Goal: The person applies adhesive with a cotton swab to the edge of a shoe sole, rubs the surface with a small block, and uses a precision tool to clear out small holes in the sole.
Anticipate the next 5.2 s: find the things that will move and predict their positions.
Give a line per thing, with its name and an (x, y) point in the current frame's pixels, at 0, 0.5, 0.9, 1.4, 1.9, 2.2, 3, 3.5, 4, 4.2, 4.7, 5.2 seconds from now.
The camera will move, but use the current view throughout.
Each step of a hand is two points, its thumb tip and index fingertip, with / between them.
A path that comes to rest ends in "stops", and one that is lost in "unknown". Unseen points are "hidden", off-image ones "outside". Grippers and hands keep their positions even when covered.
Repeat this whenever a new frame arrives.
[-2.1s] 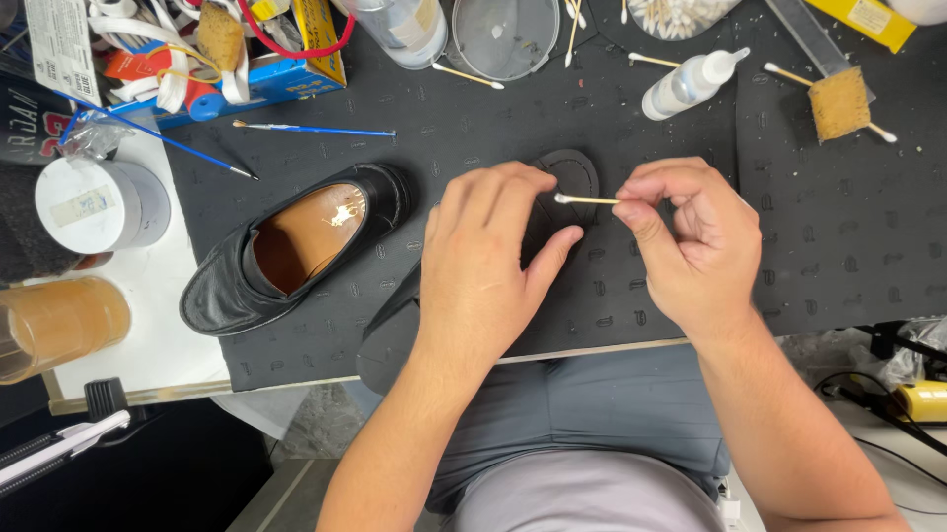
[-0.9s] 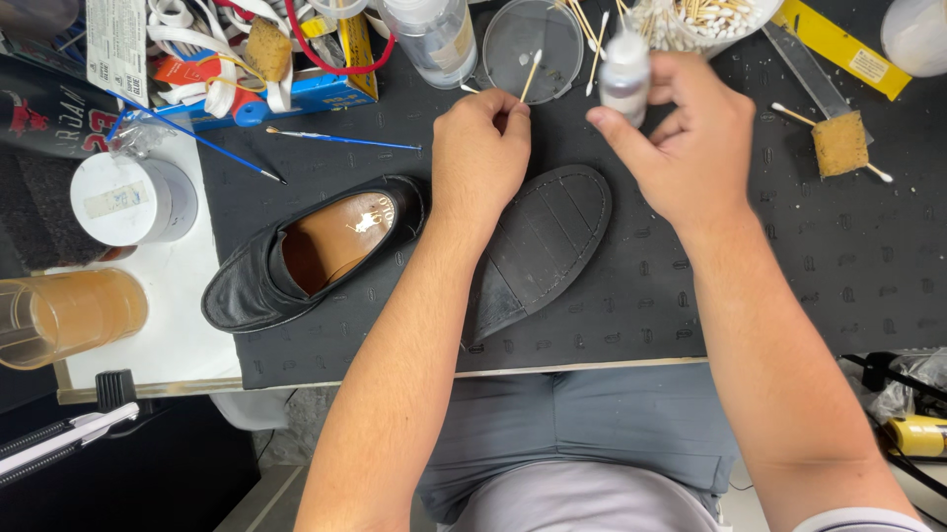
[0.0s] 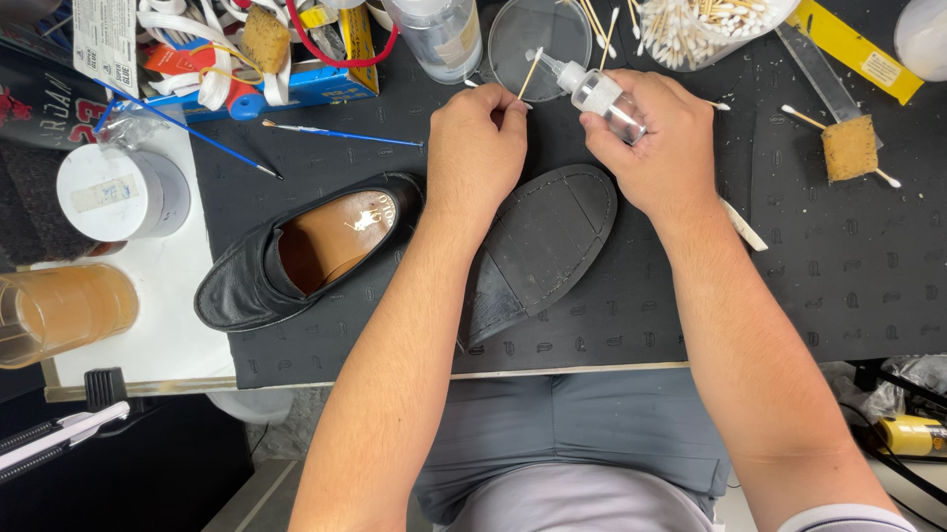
wooden cotton swab: (528, 80) (529, 82) (530, 82) (532, 83) (522, 72) (552, 96) (642, 221) (643, 226) (643, 228) (641, 229) (641, 225) (623, 207)
small clear glue bottle with white nozzle: (602, 98) (601, 99) (601, 104) (672, 106) (711, 111) stops
left hand: (520, 103)/(518, 115) (520, 106)/(516, 113) (520, 106)/(517, 112) (523, 107)/(520, 110) (530, 108)/(522, 107) (548, 136)/(542, 128) (596, 139)/(589, 124) (615, 126)/(586, 102) (623, 125)/(581, 110) (646, 104)/(589, 110) (635, 112)/(581, 105) (496, 295)/(460, 224)
right hand: (586, 119)/(600, 80) (586, 118)/(600, 79) (585, 120)/(599, 84) (645, 134)/(687, 83) (668, 176)/(687, 160) (552, 141)/(551, 120) (637, 229)/(635, 223) (639, 231)/(636, 226) (639, 231)/(637, 226) (637, 232)/(636, 227) (634, 230)/(637, 225) (617, 223)/(622, 217)

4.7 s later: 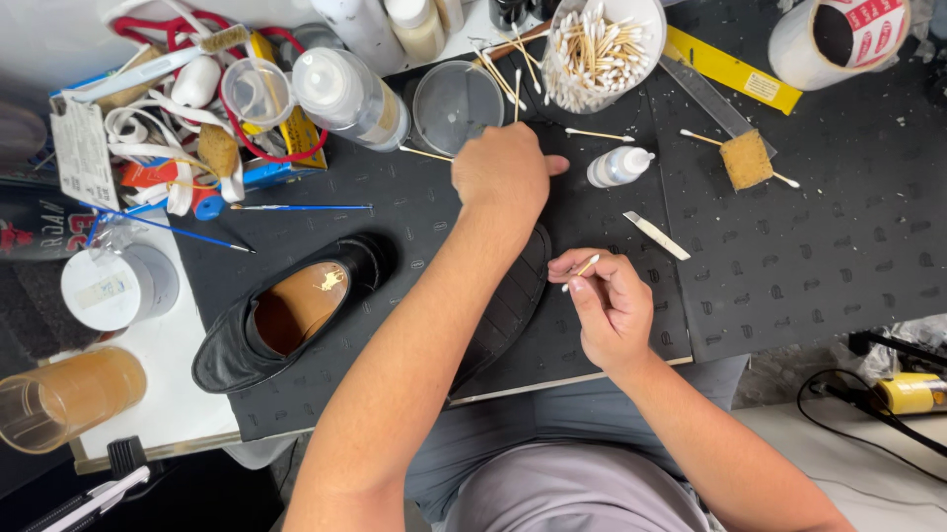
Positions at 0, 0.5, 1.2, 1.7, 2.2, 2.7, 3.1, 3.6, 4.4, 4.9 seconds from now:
wooden cotton swab: (580, 273) (563, 258) (488, 294) (483, 274) (472, 293) (461, 310) (486, 261) (481, 276) (531, 225) (516, 239)
left hand: (562, 165)/(515, 163) (443, 374)/(401, 315) (463, 398)/(414, 288) (471, 385)/(413, 290) (470, 388)/(414, 287) (470, 388)/(415, 288) (470, 386)/(413, 288) stops
right hand: (575, 278)/(576, 274) (560, 273)/(562, 267) (502, 306)/(506, 297) (499, 285)/(491, 270) (492, 302)/(481, 289) (486, 330)/(468, 307) (504, 275)/(496, 258) (494, 290)/(489, 278) (540, 248)/(540, 233) (528, 261)/(527, 247)

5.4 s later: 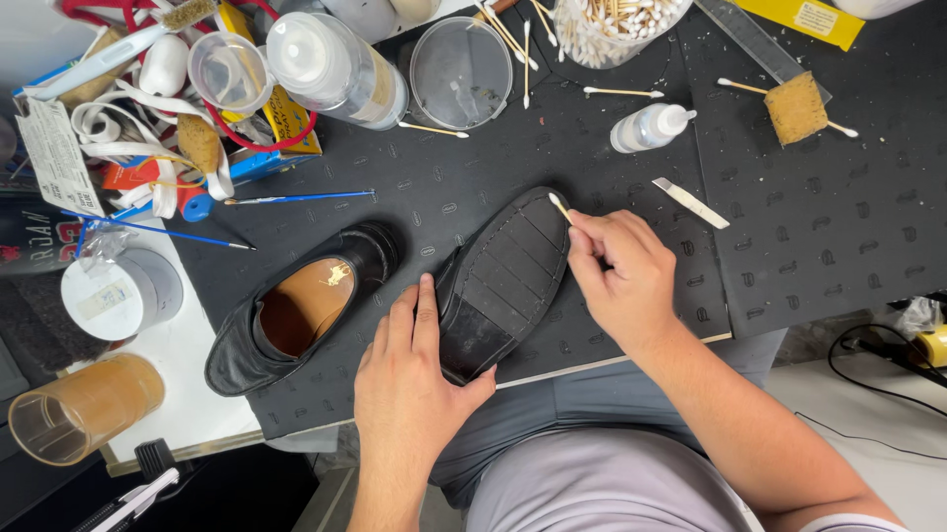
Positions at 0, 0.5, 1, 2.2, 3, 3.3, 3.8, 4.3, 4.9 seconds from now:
wooden cotton swab: (564, 211) (572, 207) (573, 222) (552, 297) (554, 272) (548, 274) (538, 300) (527, 319) (582, 245)
left hand: (490, 373)/(420, 274) (479, 376)/(415, 270) (468, 377)/(415, 267) (477, 377)/(418, 269) (493, 378)/(422, 259) (490, 377)/(421, 258) (492, 376)/(421, 260) (493, 374)/(420, 259) (514, 350)/(497, 271)
right hand: (575, 230)/(575, 215) (592, 213)/(587, 202) (582, 223)/(584, 218) (559, 305)/(561, 299) (566, 277)/(562, 270) (561, 279)/(556, 271) (549, 307)/(548, 298) (537, 325)/(537, 318) (592, 260)/(601, 244)

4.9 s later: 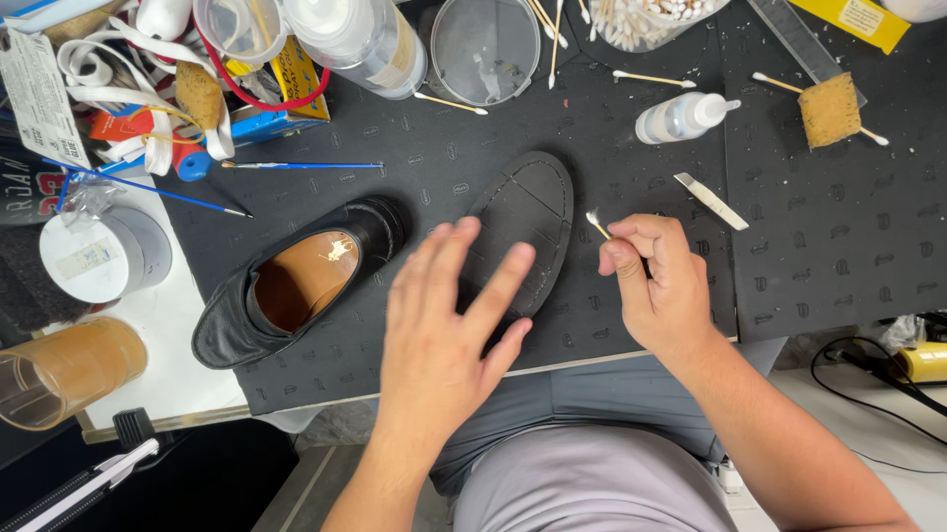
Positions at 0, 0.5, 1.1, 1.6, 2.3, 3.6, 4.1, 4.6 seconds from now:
wooden cotton swab: (602, 229) (610, 229) (620, 233) (590, 201) outside stops
left hand: (528, 333)/(520, 248) (549, 299)/(546, 286) (507, 253)/(492, 253) (540, 336)/(549, 314) (538, 319)/(575, 236) (517, 328)/(436, 203) (514, 335)/(402, 220) (526, 340)/(400, 232)
right hand: (613, 245)/(623, 229) (620, 245)/(626, 233) (618, 243)/(633, 213) (597, 218)/(596, 204) (636, 226)/(649, 204) (558, 256)/(568, 182) (528, 293)/(555, 194) (538, 309)/(564, 190)

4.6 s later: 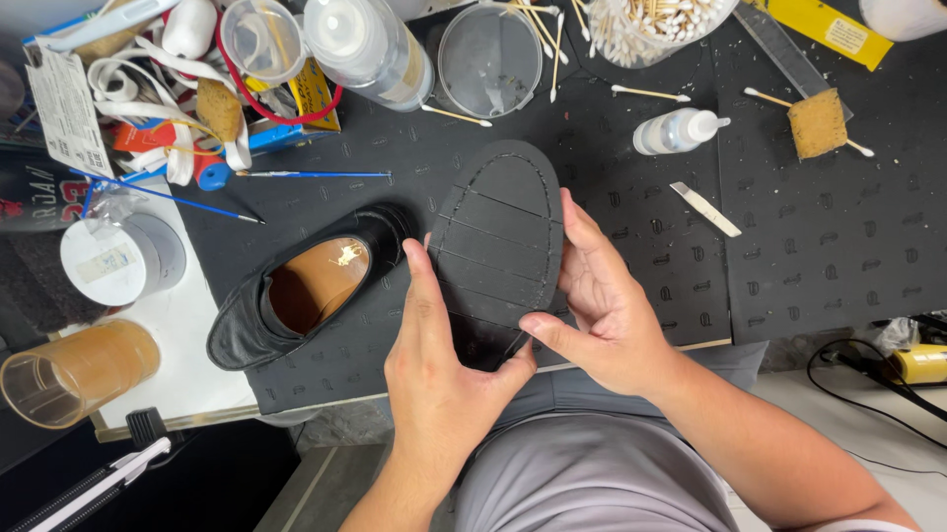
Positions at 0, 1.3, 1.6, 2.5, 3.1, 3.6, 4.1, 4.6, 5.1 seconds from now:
black loafer with stitched rubber sole: (488, 278) (497, 295) (492, 291) (491, 283) (495, 285) (493, 284) stops
small tan rubbing block: (817, 124) (818, 132) (809, 187) (549, 272) (527, 304) (550, 263) (535, 309) (542, 260) (541, 243)
left hand: (524, 346)/(406, 243) (515, 348)/(451, 239) (516, 344)/(443, 233) (512, 343)/(440, 223) (518, 346)/(444, 225) (514, 345)/(441, 227) (508, 353)/(440, 227) (504, 354)/(430, 231) (506, 351)/(428, 227)
right hand: (535, 316)/(559, 204) (785, 148)/(826, 126) (769, 216)/(796, 208) (539, 285)/(565, 255) (520, 327)/(525, 310) (544, 300)/(550, 289) (532, 330)/(530, 319) (532, 295)/(535, 283) (541, 268)/(545, 250)

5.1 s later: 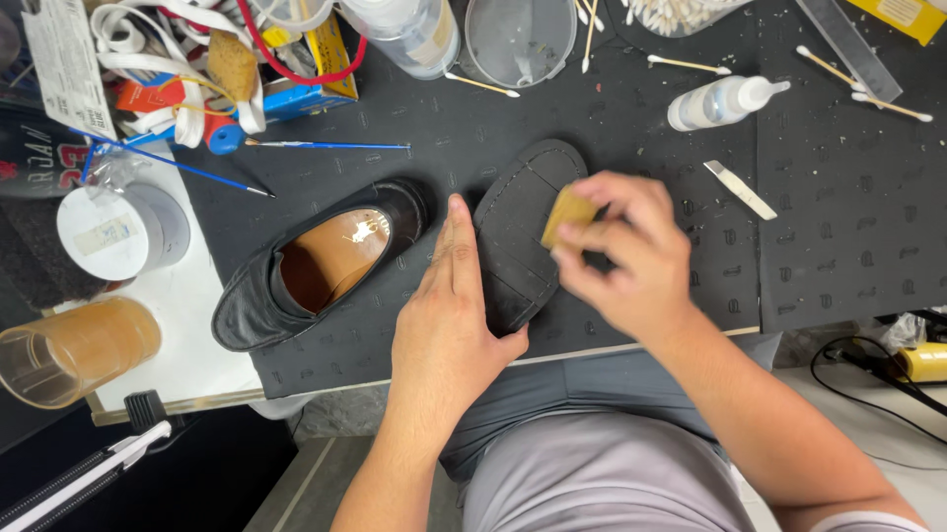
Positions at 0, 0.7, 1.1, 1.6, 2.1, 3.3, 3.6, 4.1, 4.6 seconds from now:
black loafer with stitched rubber sole: (509, 259) (508, 260) (511, 257) (507, 265) (504, 263) (504, 270) (501, 268) (504, 265) (513, 280)
small tan rubbing block: (570, 219) (600, 197) (571, 232) (559, 202) (514, 237) (537, 180) (521, 231) (530, 282) (573, 262)
left hand: (522, 333)/(449, 197) (520, 338)/(448, 201) (519, 334)/(451, 200) (518, 336)/(447, 201) (528, 328)/(446, 222) (531, 331)/(438, 240) (524, 333)/(440, 240) (530, 332)/(441, 240) (530, 343)/(448, 247)
right hand: (564, 247)/(572, 228) (578, 238)/(592, 209) (562, 264)/(574, 229) (552, 240)/(565, 213) (521, 255)/(505, 234) (533, 217)/(530, 192) (523, 258)/(513, 233) (553, 278)/(547, 260) (561, 288)/(567, 268)

